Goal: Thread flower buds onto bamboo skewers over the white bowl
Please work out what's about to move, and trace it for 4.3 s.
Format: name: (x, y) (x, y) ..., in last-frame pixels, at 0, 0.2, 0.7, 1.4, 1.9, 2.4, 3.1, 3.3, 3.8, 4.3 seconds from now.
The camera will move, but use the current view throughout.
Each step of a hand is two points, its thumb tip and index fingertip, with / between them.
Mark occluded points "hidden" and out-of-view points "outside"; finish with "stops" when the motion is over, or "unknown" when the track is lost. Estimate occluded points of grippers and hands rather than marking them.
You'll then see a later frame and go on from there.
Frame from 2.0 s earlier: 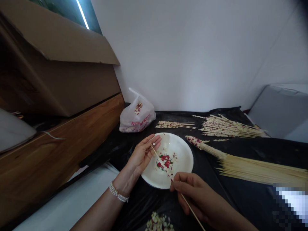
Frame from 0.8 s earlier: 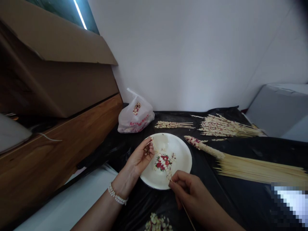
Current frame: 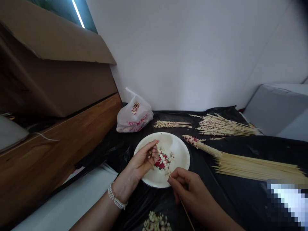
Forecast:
handful of small flower buds: (150, 155) (151, 156) (150, 154) (149, 152) (150, 147) (146, 143) (145, 142) (145, 142) (145, 142) (148, 143)
left hand: (158, 143)/(157, 142) (161, 145)/(161, 144) (158, 157)/(159, 141) (151, 148)/(152, 140) (153, 148)/(154, 140) (152, 146)/(151, 137) (151, 144)/(150, 136) (151, 144)/(150, 136) (152, 144)/(150, 136) (153, 145)/(152, 137)

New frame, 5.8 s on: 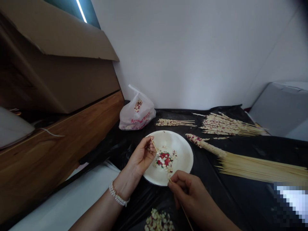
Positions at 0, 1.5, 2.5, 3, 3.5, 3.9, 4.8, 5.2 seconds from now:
bamboo skewer threaded with flower buds: (171, 182) (177, 181) (172, 182) stops
left hand: (152, 139)/(150, 139) (156, 148)/(158, 138) (152, 140)/(153, 134) stops
right hand: (167, 183)/(171, 192) (172, 175)/(175, 186) (165, 183)/(171, 192) stops

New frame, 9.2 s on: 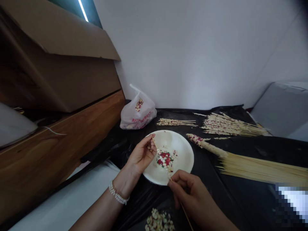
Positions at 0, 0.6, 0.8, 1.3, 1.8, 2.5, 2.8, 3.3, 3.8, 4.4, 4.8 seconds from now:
left hand: (152, 137)/(153, 136) (154, 138)/(155, 137) (155, 138)/(155, 138) (156, 139)/(157, 138) (162, 142)/(162, 142) (156, 150)/(158, 137) (156, 143)/(158, 137) (157, 146)/(159, 138) (154, 140)/(155, 135) stops

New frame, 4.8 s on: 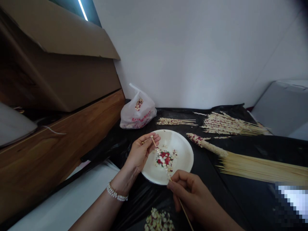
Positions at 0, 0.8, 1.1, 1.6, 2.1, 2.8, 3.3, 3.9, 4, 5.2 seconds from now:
bamboo skewer threaded with flower buds: (171, 182) (172, 182) (173, 180) (171, 181) (173, 180) (190, 167) (191, 162) stops
left hand: (154, 138)/(154, 134) (157, 138)/(156, 135) (154, 136)/(154, 131) (152, 136)/(153, 136) (159, 141)/(160, 140) (165, 153)/(167, 143) (162, 149)/(164, 149) (184, 162)/(184, 170) (188, 170)/(184, 175) (163, 137)/(164, 143)
right hand: (165, 182)/(171, 191) (165, 181)/(171, 189) (167, 179)/(172, 189) (166, 182)/(172, 193) (169, 178)/(173, 189) (183, 158)/(185, 166) stops

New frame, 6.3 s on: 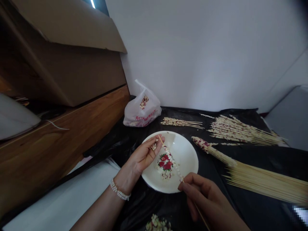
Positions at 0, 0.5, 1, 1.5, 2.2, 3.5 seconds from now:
bamboo skewer threaded with flower buds: (185, 184) (183, 186) (182, 186) (182, 188) stops

